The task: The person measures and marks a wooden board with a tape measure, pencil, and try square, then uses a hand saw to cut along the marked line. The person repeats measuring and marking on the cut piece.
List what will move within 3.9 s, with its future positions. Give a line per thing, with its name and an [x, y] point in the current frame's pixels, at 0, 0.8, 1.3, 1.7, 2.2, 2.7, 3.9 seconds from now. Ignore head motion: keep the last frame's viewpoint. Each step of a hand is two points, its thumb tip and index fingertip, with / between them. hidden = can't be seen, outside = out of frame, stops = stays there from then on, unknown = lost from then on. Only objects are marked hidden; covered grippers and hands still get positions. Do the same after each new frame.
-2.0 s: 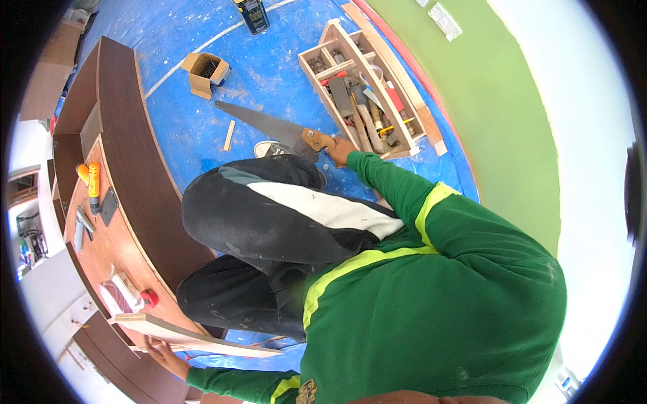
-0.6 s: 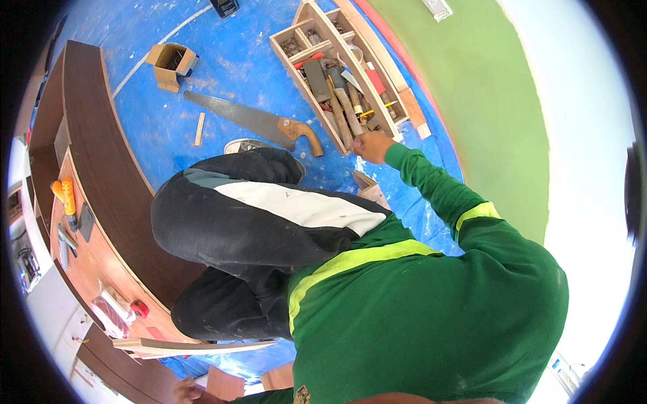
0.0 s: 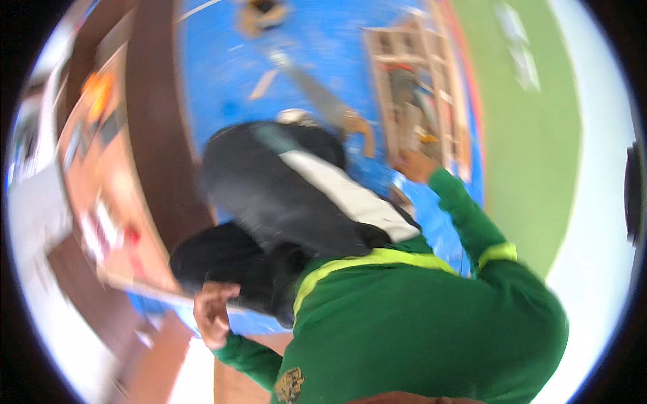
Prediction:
red tape measure with yellow blade: [131, 235] [131, 235] [131, 231] [134, 261] [146, 315] [180, 388] [196, 360]
yellow pencil: hidden hidden hidden hidden hidden [490, 123] [154, 268]
left hand: [224, 326]/[220, 288] [129, 237]/[117, 229] [138, 227]/[123, 221] [104, 266]/[98, 266] [140, 321]/[138, 290] [173, 396]/[169, 371] [201, 317]/[200, 314]
right hand: [393, 164]/[400, 164] [362, 121]/[361, 114] [383, 185]/[389, 180] [386, 181]/[392, 179] [457, 135]/[459, 130] [500, 141]/[503, 137] [123, 275]/[135, 257]

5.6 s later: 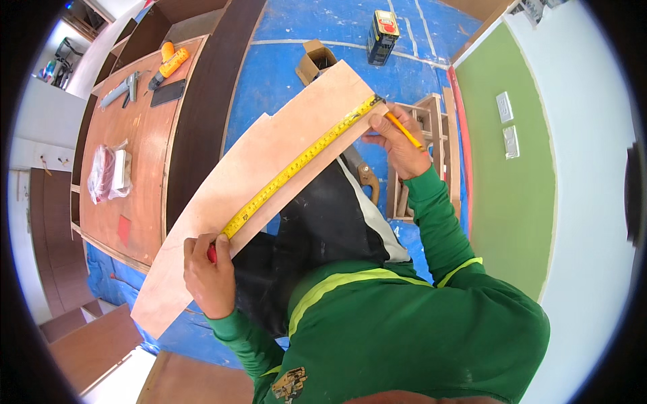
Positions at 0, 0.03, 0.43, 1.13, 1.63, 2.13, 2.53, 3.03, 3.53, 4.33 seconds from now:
notched light plywood board: [258, 177] [259, 176] [260, 175] [254, 176] [265, 162] [267, 159] [257, 165] [256, 172] [260, 168] [257, 174]
red tape measure with yellow blade: [213, 252] [214, 253] [221, 251] [235, 239] [256, 196] [258, 199] [223, 232] [200, 251] stops
yellow pencil: [404, 130] [405, 132] [412, 135] [410, 155] [379, 218] [336, 232] [334, 224] [333, 256] [271, 264] [296, 312]
left hand: [218, 235]/[214, 238] [221, 236]/[216, 240] [225, 233]/[219, 235] [242, 221]/[239, 220] [263, 180]/[258, 181] [271, 182]/[263, 188] [232, 218]/[226, 224] [213, 234]/[208, 243] stops
right hand: [373, 115]/[371, 102] [374, 116]/[376, 101] [386, 102]/[389, 99] [393, 115]/[399, 102] [358, 184]/[351, 166] [310, 201]/[303, 186] [313, 203]/[305, 185] [290, 236]/[287, 215] [214, 278]/[213, 260] [244, 348]/[217, 327]

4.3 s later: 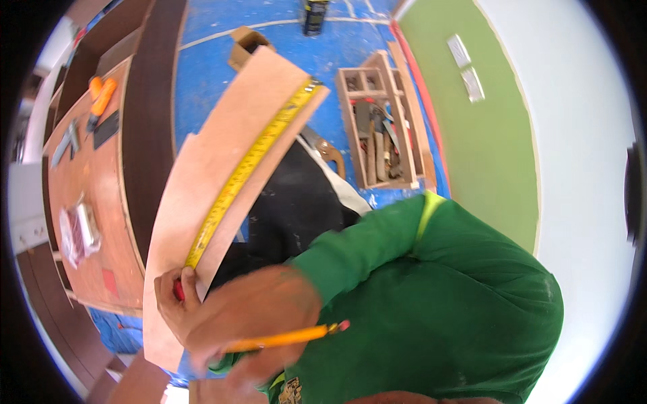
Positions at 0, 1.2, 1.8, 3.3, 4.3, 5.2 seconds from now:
notched light plywood board: [209, 192] [220, 195] stops
red tape measure with yellow blade: [179, 290] [194, 287] [199, 286] [199, 287] [198, 288] [162, 274]
yellow pencil: [283, 338] [294, 202] [276, 211] [272, 212] [273, 212] [280, 223]
left hand: [186, 270]/[182, 277] [196, 271]/[191, 276] [198, 269]/[192, 277] [199, 269]/[193, 276] [201, 269]/[194, 275] [164, 253]/[162, 258]
right hand: [246, 389]/[214, 375] [260, 216]/[246, 208] [244, 228]/[243, 222] [244, 224]/[241, 221] [245, 223]/[242, 222] [248, 234]/[250, 234]

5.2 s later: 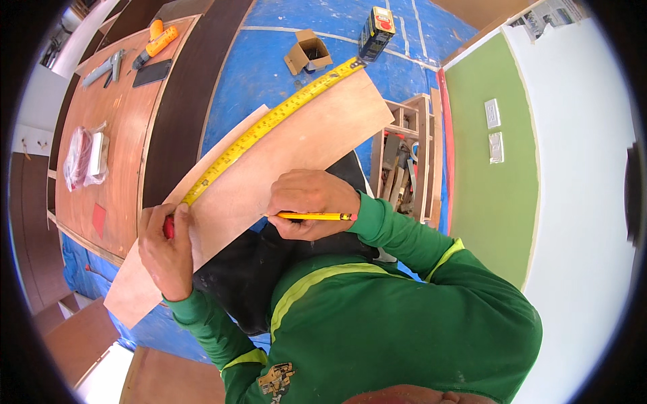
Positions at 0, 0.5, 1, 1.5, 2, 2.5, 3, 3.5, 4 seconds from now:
red tape measure with yellow blade: [169, 227] [160, 226] [167, 222] [173, 224] [174, 222] [173, 222] [172, 222] [170, 223] [267, 186]
yellow pencil: [310, 216] [304, 216] [312, 188] [276, 143] [273, 153] [271, 151] [272, 150] [285, 138] [315, 168]
left hand: [180, 208]/[174, 212] [173, 207]/[167, 213] [178, 203]/[171, 206] [177, 204]/[169, 205] [180, 203]/[170, 205] [178, 203]/[170, 205] [179, 202]/[170, 204] [177, 202]/[170, 203] [257, 138]/[257, 137]
right hand: [276, 217]/[280, 216] [272, 219]/[278, 217] [268, 194]/[269, 189] [233, 164]/[240, 158] [235, 166]/[244, 159] [234, 166]/[243, 160] [236, 165]/[246, 159] [238, 155]/[239, 151] [263, 166]/[261, 111]

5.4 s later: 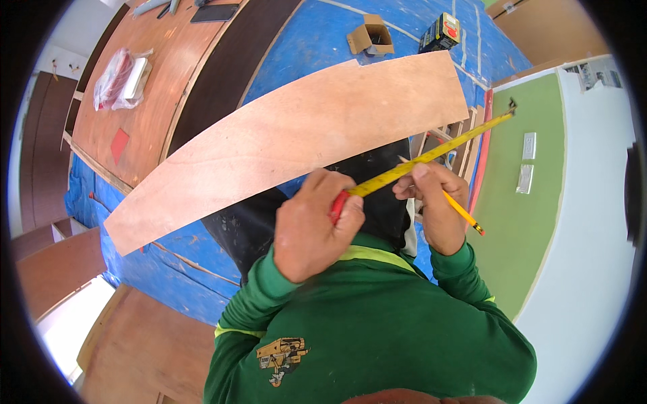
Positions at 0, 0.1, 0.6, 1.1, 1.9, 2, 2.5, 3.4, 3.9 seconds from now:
notched light plywood board: [288, 131] [288, 131] [288, 131] [288, 131] [285, 135] [284, 136] [285, 137] [366, 119] [282, 100]
red tape measure with yellow blade: [340, 206] [312, 199] [298, 144] [298, 164] [254, 185] [255, 183] [254, 186] [392, 182] [442, 214]
yellow pencil: [450, 200] [439, 207] [423, 226] [444, 167] [438, 146] [437, 146] [439, 148] [448, 199] [451, 216]
left hand: [352, 203]/[348, 187] [329, 188]/[324, 181] [323, 131]/[314, 133] [319, 152]/[308, 152] [265, 174]/[255, 176] [264, 173]/[253, 175] [264, 174]/[251, 173] [348, 119]/[336, 96] [204, 93]/[190, 81]
right hand: [415, 167]/[398, 175] [399, 175]/[385, 185] [384, 210]/[378, 206] [414, 131]/[411, 119] [409, 113]/[407, 104] [409, 114]/[406, 104] [409, 113]/[407, 102] [424, 181]/[419, 160] [443, 208]/[451, 207]

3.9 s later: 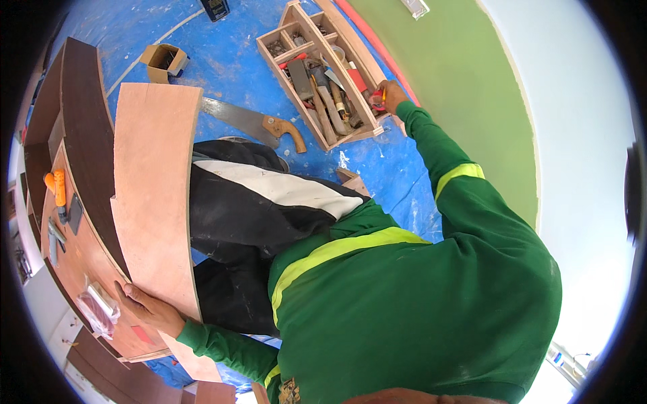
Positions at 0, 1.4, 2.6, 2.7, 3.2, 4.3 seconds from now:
notched light plywood board: [154, 217] [133, 246] [137, 291] stops
red tape measure with yellow blade: [378, 100] hidden [314, 137] stops
yellow pencil: [384, 96] hidden [229, 260] [239, 241] [204, 216] [199, 207]
metal try square: hidden hidden [187, 258] [187, 249] [167, 244] [161, 234]
left hand: [123, 287]/[113, 282] [129, 307]/[124, 309] [161, 256]/[131, 252] [171, 246]/[143, 243] [220, 267]/[161, 249] [212, 257]/[167, 240]
right hand: [370, 99]/[377, 89] [351, 101]/[353, 102] [228, 278]/[212, 282] [228, 264]/[210, 260] [194, 246]/[209, 247] [188, 237]/[201, 242]

